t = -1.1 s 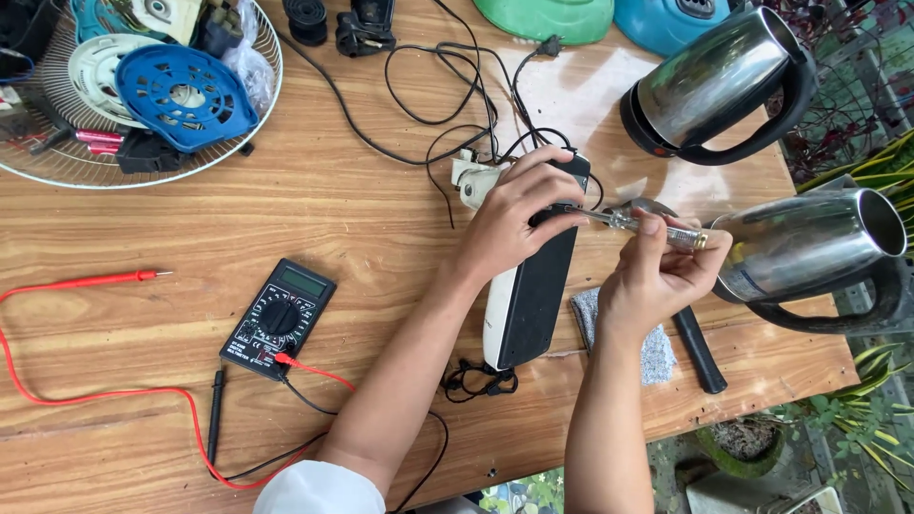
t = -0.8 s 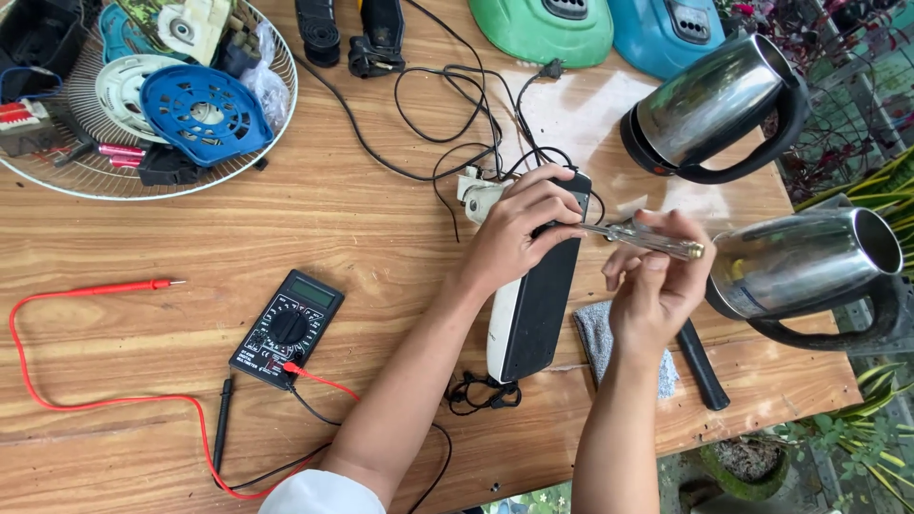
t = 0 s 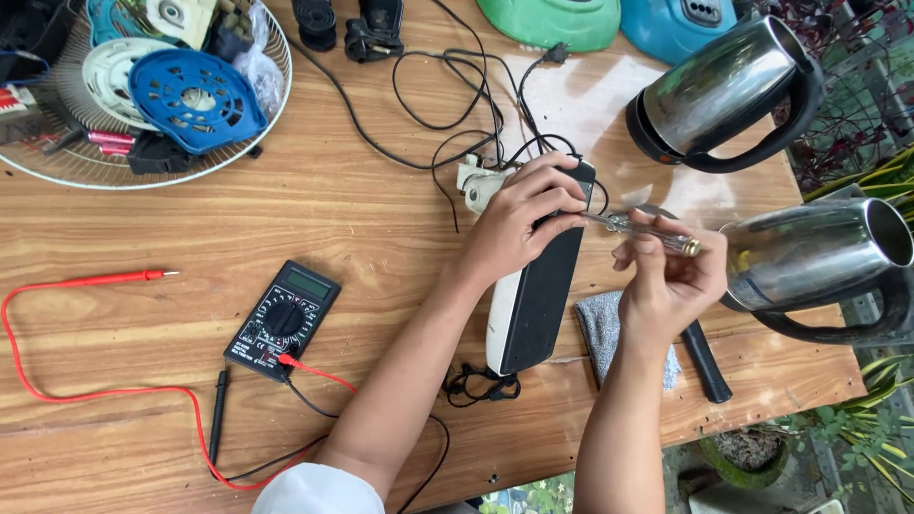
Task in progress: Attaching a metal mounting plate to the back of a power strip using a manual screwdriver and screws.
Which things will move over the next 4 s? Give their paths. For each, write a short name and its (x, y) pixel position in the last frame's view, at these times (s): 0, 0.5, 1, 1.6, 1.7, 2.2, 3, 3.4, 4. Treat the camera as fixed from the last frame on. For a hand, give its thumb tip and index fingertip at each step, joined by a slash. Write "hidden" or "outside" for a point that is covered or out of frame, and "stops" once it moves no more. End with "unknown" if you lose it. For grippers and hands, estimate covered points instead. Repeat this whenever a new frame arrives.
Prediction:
clear-handled screwdriver: (637, 230) (655, 238) (642, 226) (642, 212) (634, 210) (639, 208) (645, 207) (636, 222) (640, 220)
left hand: (589, 216)/(583, 215) (594, 232)/(587, 188) (592, 229)/(586, 194) (583, 222)/(581, 213) (582, 224)/(580, 213) (591, 228)/(580, 204) (590, 222)/(577, 198) (593, 226)/(577, 212) (591, 218)/(582, 213)
right hand: (648, 233)/(663, 226) (696, 241)/(696, 235) (674, 224)/(680, 218) (643, 201)/(677, 203) (648, 204)/(666, 188) (682, 207)/(685, 191) (688, 206)/(695, 197) (669, 236)/(685, 221) (647, 208)/(693, 219)

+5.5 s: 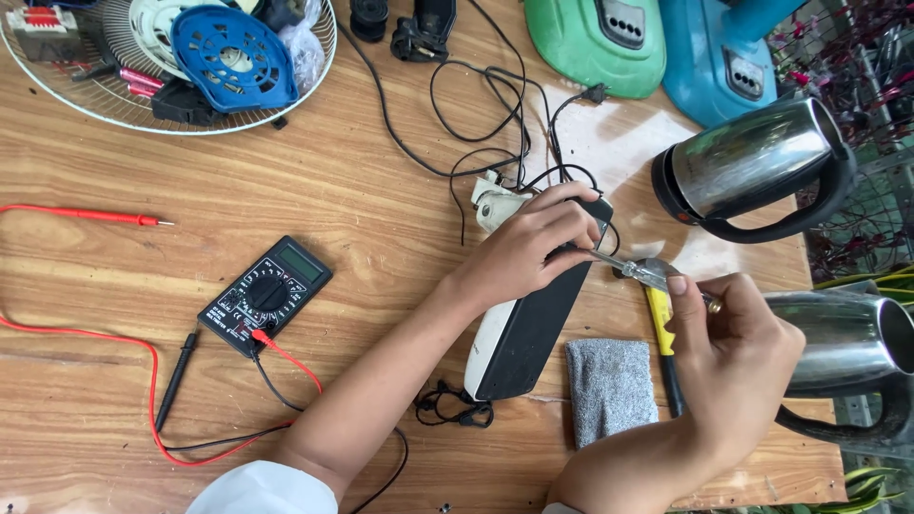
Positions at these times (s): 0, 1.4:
clear-handled screwdriver: (650, 278) (632, 269)
left hand: (594, 260)/(584, 249) (598, 268)/(600, 197)
right hand: (680, 277)/(685, 307) (634, 278)/(679, 337)

